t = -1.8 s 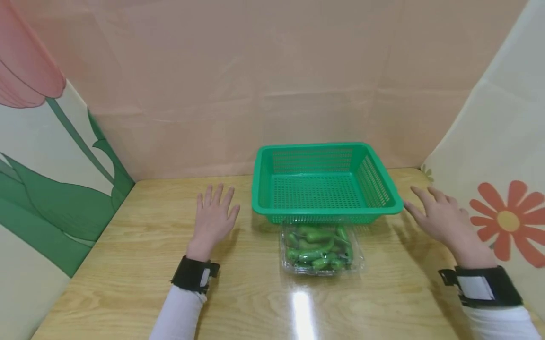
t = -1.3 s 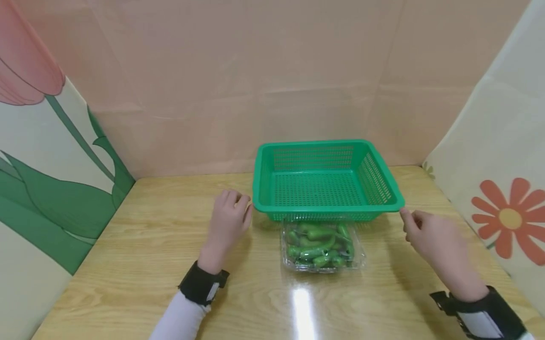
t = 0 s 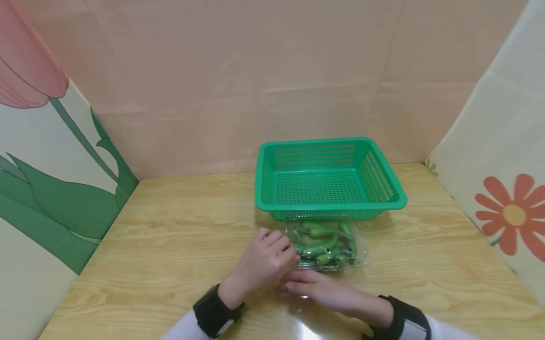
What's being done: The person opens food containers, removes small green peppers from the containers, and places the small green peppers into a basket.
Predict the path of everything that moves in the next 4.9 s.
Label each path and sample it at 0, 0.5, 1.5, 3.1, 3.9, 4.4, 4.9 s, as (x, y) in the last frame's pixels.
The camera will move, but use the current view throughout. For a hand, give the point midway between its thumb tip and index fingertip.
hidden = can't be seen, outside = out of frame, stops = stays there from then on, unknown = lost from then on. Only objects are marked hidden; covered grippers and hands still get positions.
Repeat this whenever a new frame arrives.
left hand: (308, 255) (310, 267) (309, 262) (391, 267) (389, 263) (388, 262) (387, 257)
right hand: (295, 282) (303, 272) (309, 267) (383, 268) (390, 266) stops

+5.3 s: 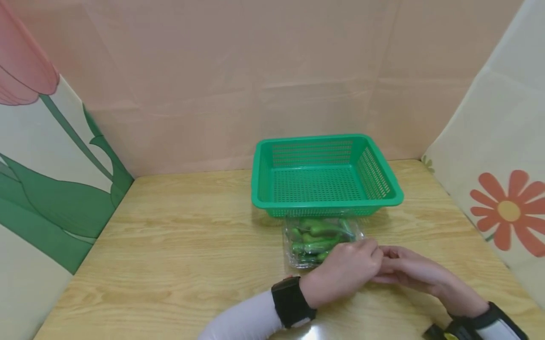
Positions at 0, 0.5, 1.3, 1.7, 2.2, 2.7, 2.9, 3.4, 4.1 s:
clear plastic clamshell container: (324, 240) (324, 240) (331, 245) (338, 252) (341, 258) (343, 266) (342, 268) (334, 269) (324, 264)
left hand: (390, 257) (385, 251) (363, 244) (364, 238) (357, 227) (329, 213) (315, 214) (281, 228) (251, 238)
right hand: (385, 259) (387, 256) (390, 251) (398, 246) (400, 245) (394, 236) (389, 234) (379, 234) (366, 227)

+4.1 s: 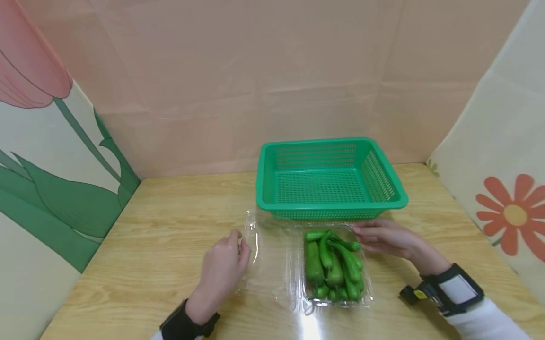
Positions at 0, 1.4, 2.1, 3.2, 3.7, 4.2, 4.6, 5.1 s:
clear plastic clamshell container: (329, 265) (322, 253) stops
small green pepper: (347, 259) (347, 259) (347, 259) (347, 259) (347, 259) (347, 259) (347, 259) (339, 246)
left hand: (256, 239) (256, 245) (264, 241) (318, 253) stops
right hand: (370, 229) (362, 220) (362, 220) (363, 219) (364, 222) (366, 232) (358, 237) (352, 240)

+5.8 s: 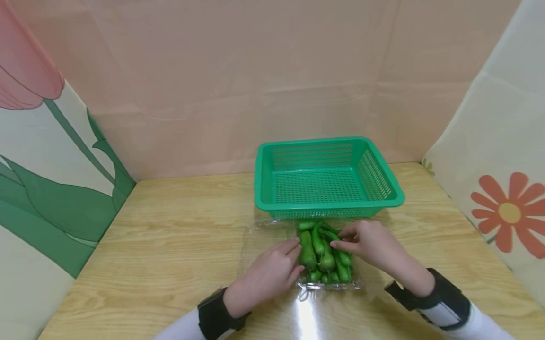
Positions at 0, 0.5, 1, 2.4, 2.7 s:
small green pepper: (340, 247) (341, 246) (338, 240) (328, 207) (322, 191)
right hand: (349, 243) (350, 242) (349, 236) (339, 200) (333, 186)

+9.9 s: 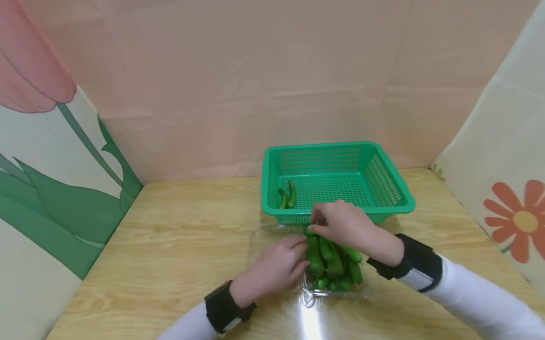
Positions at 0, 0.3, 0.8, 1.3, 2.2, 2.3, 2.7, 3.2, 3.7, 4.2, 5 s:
small green pepper: (325, 247) (325, 247) (326, 245) (327, 244) (331, 241) (330, 241) (330, 241) (329, 237) (328, 228) (323, 208) (310, 179)
right hand: (326, 228) (330, 238) (336, 252) (338, 255) (346, 250) (345, 249) (344, 249) (344, 240) (344, 231) (337, 209) (322, 177)

